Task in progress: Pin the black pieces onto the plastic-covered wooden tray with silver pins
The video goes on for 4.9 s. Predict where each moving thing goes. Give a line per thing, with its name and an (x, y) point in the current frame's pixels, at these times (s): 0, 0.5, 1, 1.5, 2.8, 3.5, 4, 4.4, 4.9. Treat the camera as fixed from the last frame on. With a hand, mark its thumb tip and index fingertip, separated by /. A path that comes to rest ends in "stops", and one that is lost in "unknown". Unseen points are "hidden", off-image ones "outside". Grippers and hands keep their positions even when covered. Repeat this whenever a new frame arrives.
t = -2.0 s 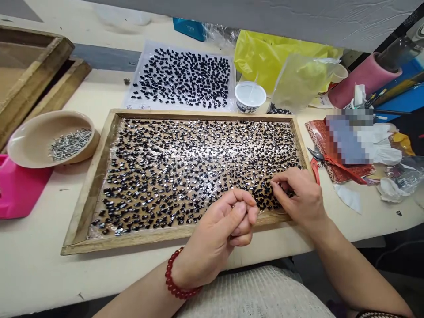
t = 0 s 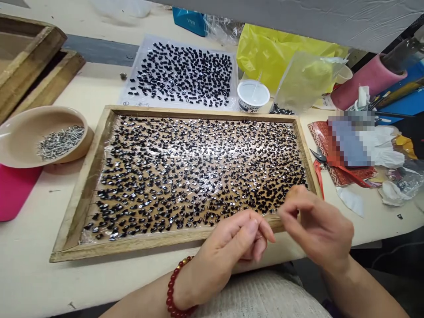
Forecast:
bunch of silver pins: (240, 242) (244, 248) (247, 246) (249, 244) hidden hidden hidden hidden hidden
left hand: (265, 224)/(272, 244) (283, 246)/(266, 271) (278, 244)/(261, 282) (275, 246)/(263, 265) (278, 236)/(277, 261) (272, 235)/(264, 259) (283, 254)/(265, 289) (284, 253)/(265, 283) (280, 248)/(263, 271)
right hand: (279, 213)/(280, 218) (272, 186)/(270, 189) (271, 186)/(269, 189) (272, 186)/(269, 189) (276, 185)/(275, 189) (280, 196)/(279, 194) (280, 253)/(265, 249) (275, 258)/(272, 255) (276, 255)/(274, 249)

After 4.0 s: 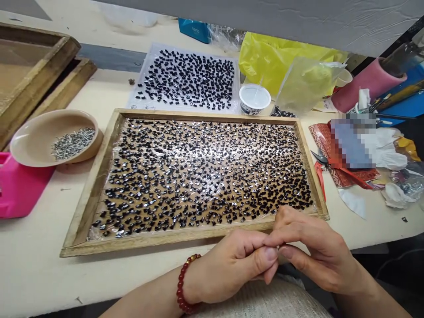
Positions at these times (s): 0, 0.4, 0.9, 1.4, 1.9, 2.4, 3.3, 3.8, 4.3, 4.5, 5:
bunch of silver pins: hidden hidden hidden (260, 248) (252, 245) (245, 242) (246, 237) (241, 240) (241, 239) (239, 238) (247, 239)
single silver pin: (278, 248) hidden hidden hidden hidden hidden (275, 240) (278, 184) (276, 183) (276, 183) hidden
left hand: (284, 252)/(266, 287) (285, 251)/(266, 281) (281, 246)/(264, 270) (331, 251)/(297, 262) (278, 243)/(258, 273) (277, 241)/(262, 265) (278, 239)/(267, 254) (282, 252)/(259, 262) (282, 244)/(266, 261) (274, 229)/(266, 258) (270, 233)/(263, 253)
right hand: (281, 252)/(266, 246) (276, 257)/(274, 253) (277, 253)/(275, 247) (276, 256)/(277, 251) (270, 252)/(270, 250) (276, 255)/(277, 254) (280, 234)/(283, 238) (282, 185)/(281, 188) (280, 184)/(279, 188) (279, 184)/(279, 187) (277, 230)/(274, 222)

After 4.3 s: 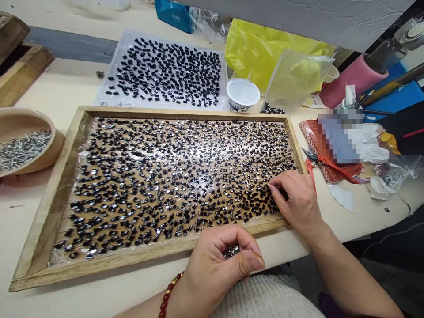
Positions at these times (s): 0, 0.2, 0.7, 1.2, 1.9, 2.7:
left hand: (275, 256)/(259, 272) (266, 239)/(259, 268) (263, 242)/(255, 263) (260, 231)/(270, 251) (253, 230)/(249, 266) (276, 254)/(258, 267)
right hand: (272, 184)/(271, 188) (271, 184)/(271, 187) (270, 235)/(267, 228) (288, 192)/(288, 197) (283, 180)/(282, 184) (269, 252)/(268, 254)

